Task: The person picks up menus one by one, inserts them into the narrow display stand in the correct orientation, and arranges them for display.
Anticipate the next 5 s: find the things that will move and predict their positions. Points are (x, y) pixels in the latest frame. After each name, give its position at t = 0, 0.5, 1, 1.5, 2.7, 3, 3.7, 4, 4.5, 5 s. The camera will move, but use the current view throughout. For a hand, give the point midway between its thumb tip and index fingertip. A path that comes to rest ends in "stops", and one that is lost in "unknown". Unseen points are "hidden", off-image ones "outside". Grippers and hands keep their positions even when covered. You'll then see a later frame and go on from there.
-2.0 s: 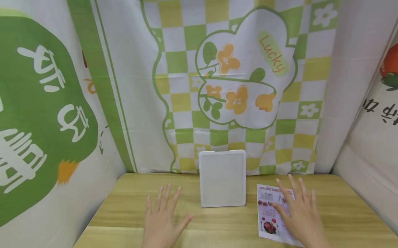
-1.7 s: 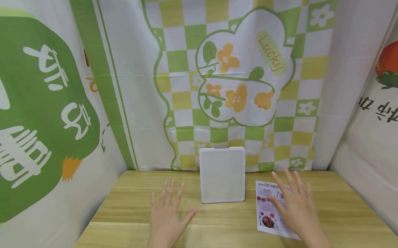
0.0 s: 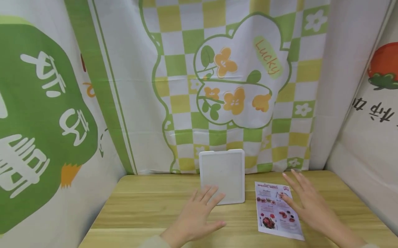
left hand: (219, 205) (235, 206) (246, 205) (253, 210) (257, 214) (257, 216) (258, 216) (258, 216) (258, 217) (255, 213)
right hand: (275, 183) (282, 191) (288, 196) (289, 206) (287, 221) (287, 222) (285, 218) (286, 218) (287, 210) (290, 208)

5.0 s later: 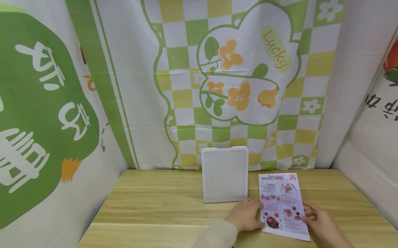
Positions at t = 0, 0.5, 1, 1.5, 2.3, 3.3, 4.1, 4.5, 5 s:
printed paper menu: (282, 205) (285, 203) (286, 203) (285, 204) (277, 193) (257, 179) (238, 167) (230, 159) (227, 148)
left hand: (257, 212) (257, 202) (258, 197) (257, 196) (248, 188) (229, 177) (211, 167) (205, 160) (202, 149)
right hand: (294, 208) (297, 210) (298, 209) (300, 205) (292, 196) (270, 182) (250, 166) (242, 158) (240, 147)

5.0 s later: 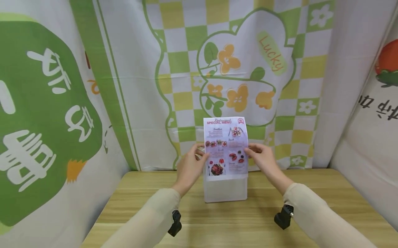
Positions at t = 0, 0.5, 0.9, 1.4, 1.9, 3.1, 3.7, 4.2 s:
printed paper menu: (226, 148) (225, 139) (224, 130) (224, 117) (223, 115) (221, 117) (221, 118) (222, 122)
left hand: (203, 149) (201, 140) (199, 133) (199, 121) (199, 122) (200, 127) (200, 127) (200, 130)
right hand: (239, 147) (237, 139) (236, 130) (236, 120) (236, 117) (234, 117) (234, 119) (234, 123)

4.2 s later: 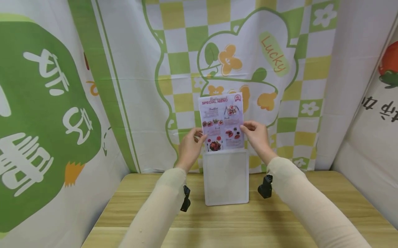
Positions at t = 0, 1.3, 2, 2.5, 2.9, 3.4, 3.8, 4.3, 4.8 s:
printed paper menu: (223, 124) (224, 140) (226, 146) (225, 148) (225, 151) (225, 152) (226, 157) (227, 159) (227, 161)
left hand: (201, 132) (202, 148) (203, 145) (202, 141) (202, 143) (203, 143) (202, 140) (204, 138) (203, 142)
right hand: (235, 125) (236, 139) (238, 142) (236, 144) (236, 140) (237, 134) (236, 138) (237, 141) (236, 136)

